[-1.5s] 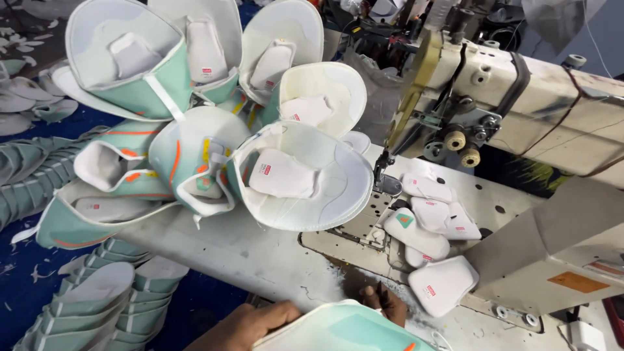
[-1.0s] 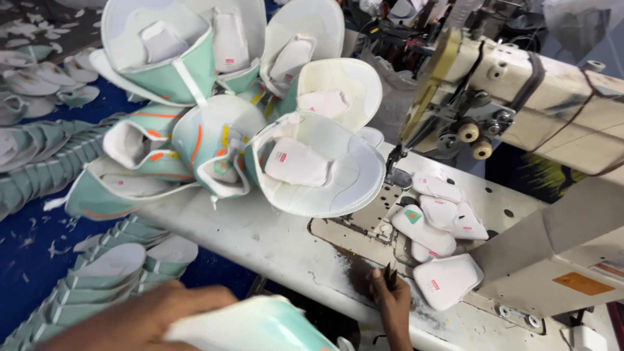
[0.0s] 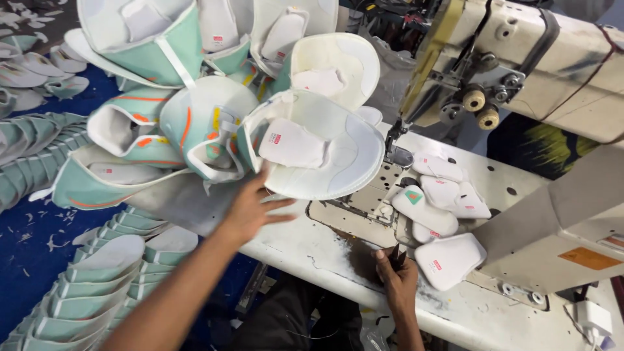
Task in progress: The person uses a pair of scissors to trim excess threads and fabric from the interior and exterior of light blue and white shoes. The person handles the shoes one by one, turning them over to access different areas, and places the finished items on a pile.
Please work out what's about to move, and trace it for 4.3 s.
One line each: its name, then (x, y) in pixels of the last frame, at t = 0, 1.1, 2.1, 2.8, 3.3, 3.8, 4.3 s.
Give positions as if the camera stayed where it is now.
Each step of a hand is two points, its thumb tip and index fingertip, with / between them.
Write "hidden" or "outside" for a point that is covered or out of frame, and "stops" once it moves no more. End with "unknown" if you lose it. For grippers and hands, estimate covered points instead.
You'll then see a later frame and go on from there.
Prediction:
mint and white shoe upper: (310, 145) (313, 233) (315, 242) (314, 245) (312, 244) (310, 246) (307, 254)
small black thread scissors: (397, 258) (408, 254) (360, 260) (343, 241) (337, 233) (339, 236) (359, 230)
left hand: (263, 172)/(269, 171) (332, 298)/(334, 283) (326, 250)/(326, 223) (332, 222)/(331, 220) (333, 221)/(331, 219) (334, 220)/(333, 219) (314, 193)/(314, 194)
right hand: (378, 251)/(375, 260) (389, 245)/(393, 238) (343, 260)/(351, 242) (336, 242)/(343, 236) (331, 235)/(338, 230) (330, 237)/(339, 230) (357, 229)/(355, 232)

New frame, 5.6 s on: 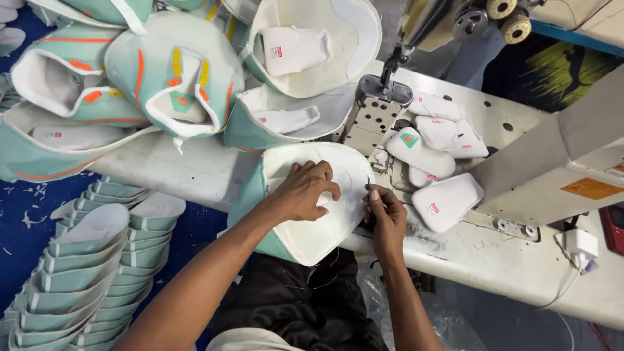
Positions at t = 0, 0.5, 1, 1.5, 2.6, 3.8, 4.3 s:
mint and white shoe upper: (302, 202) (306, 200) (305, 198) (305, 197) (302, 196) (349, 195) (342, 199)
small black thread scissors: (370, 192) (369, 207) (342, 197) (339, 197) (385, 207) hidden (344, 189)
left hand: (318, 213)/(331, 200) (328, 188)/(326, 186) (327, 173)/(322, 175) (328, 173)/(323, 175) (205, 176)/(182, 158) (313, 218)/(296, 198) (296, 180)/(287, 187)
right hand: (374, 192)/(367, 190) (367, 201)/(364, 196) (333, 200)/(339, 192) (332, 200)/(339, 194) (366, 204)/(388, 196) (367, 196)/(363, 189) (331, 187)/(328, 199)

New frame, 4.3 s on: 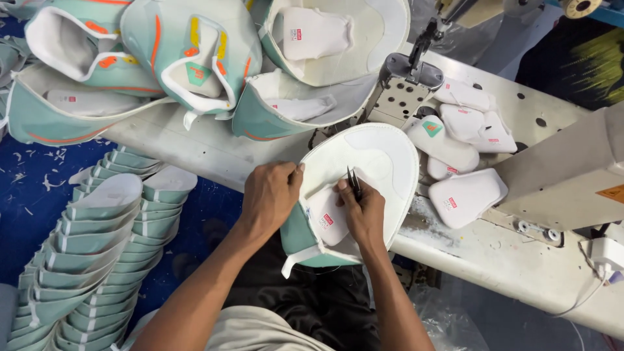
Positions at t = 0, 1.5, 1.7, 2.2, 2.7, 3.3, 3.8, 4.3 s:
mint and white shoe upper: (351, 195) (350, 199) (351, 198) (351, 199) (353, 199) (352, 196) (347, 201) (334, 208)
small black thread scissors: (354, 184) (352, 188) (352, 188) (353, 186) (334, 189) (313, 178) (328, 177) (349, 183)
left hand: (304, 171)/(294, 178) (257, 195)/(254, 193) (290, 183)/(279, 176) (304, 170)/(298, 177) (297, 167)/(289, 173) (298, 170)/(296, 169) (262, 161)/(258, 161) (261, 217)/(254, 217)
right hand: (340, 181)/(337, 193) (338, 184)/(338, 195) (339, 184)/(340, 195) (338, 183)/(340, 194) (319, 191)/(325, 177) (305, 181)/(315, 175) (315, 183)/(325, 174) (337, 181)/(349, 178)

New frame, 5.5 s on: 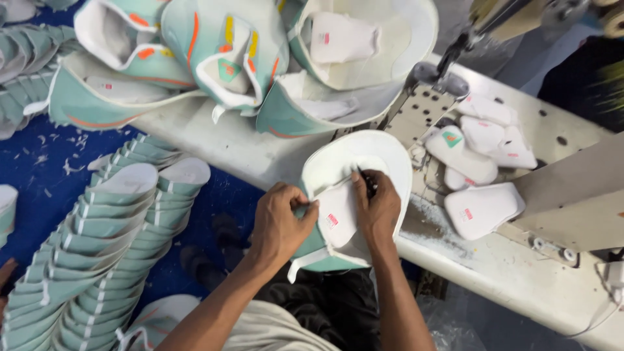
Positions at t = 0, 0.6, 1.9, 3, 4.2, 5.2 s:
small black thread scissors: (367, 180) (362, 185) (361, 184) (361, 193) (361, 191) (351, 169)
left hand: (317, 205)/(300, 206) (311, 205)/(297, 208) (304, 202)/(295, 200) (313, 165)/(317, 158) (336, 192)/(323, 177) (325, 168)/(325, 169)
right hand: (355, 175)/(366, 175) (353, 178)/(364, 178) (351, 179)/(361, 180) (350, 187)/(358, 188) (351, 185)/(360, 185) (343, 177)/(352, 163)

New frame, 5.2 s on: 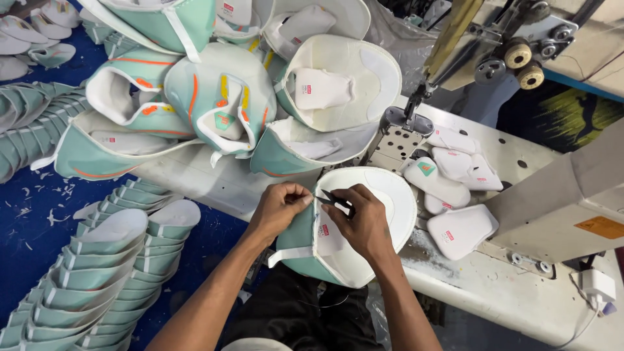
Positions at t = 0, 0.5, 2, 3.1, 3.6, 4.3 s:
mint and white shoe upper: (346, 226) (346, 227) (357, 218) (352, 215) stops
small black thread scissors: (334, 200) (323, 195) (352, 211) (354, 207) (336, 211) (338, 204)
left hand: (310, 200)/(311, 201) (309, 201)/(307, 200) (322, 221)/(309, 214) (310, 200)/(306, 204) (309, 196)/(302, 200) (302, 194)/(297, 197)
right hand: (327, 207)/(335, 194) (322, 200)/(328, 191) (343, 213)/(350, 206) (347, 208)/(354, 201) (325, 217)/(334, 204) (329, 209)/(336, 200)

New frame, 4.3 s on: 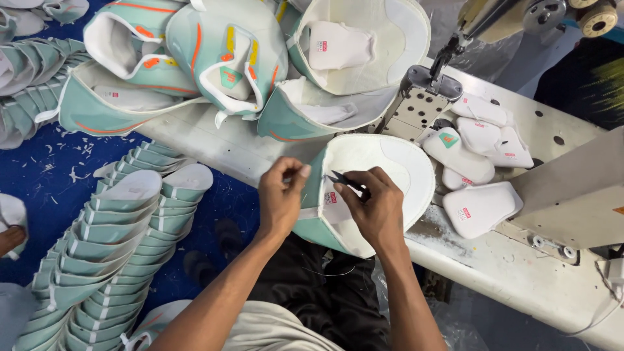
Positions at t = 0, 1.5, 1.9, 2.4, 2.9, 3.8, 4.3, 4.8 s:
small black thread scissors: (348, 182) (333, 190) (332, 191) (350, 186) (353, 191) stops
left hand: (310, 169)/(305, 173) (316, 209)/(305, 176) (318, 209)/(305, 176) (321, 201)/(309, 171) (342, 184)/(330, 179) (317, 192)/(303, 166) (296, 162)/(287, 171) (296, 217)/(290, 215)
right hand: (337, 187)/(346, 178) (323, 195)/(335, 183) (329, 196)/(333, 187) (344, 191)/(349, 183) (344, 194)/(349, 185) (345, 196)/(354, 189) (348, 192)/(359, 188) (346, 193)/(359, 189)

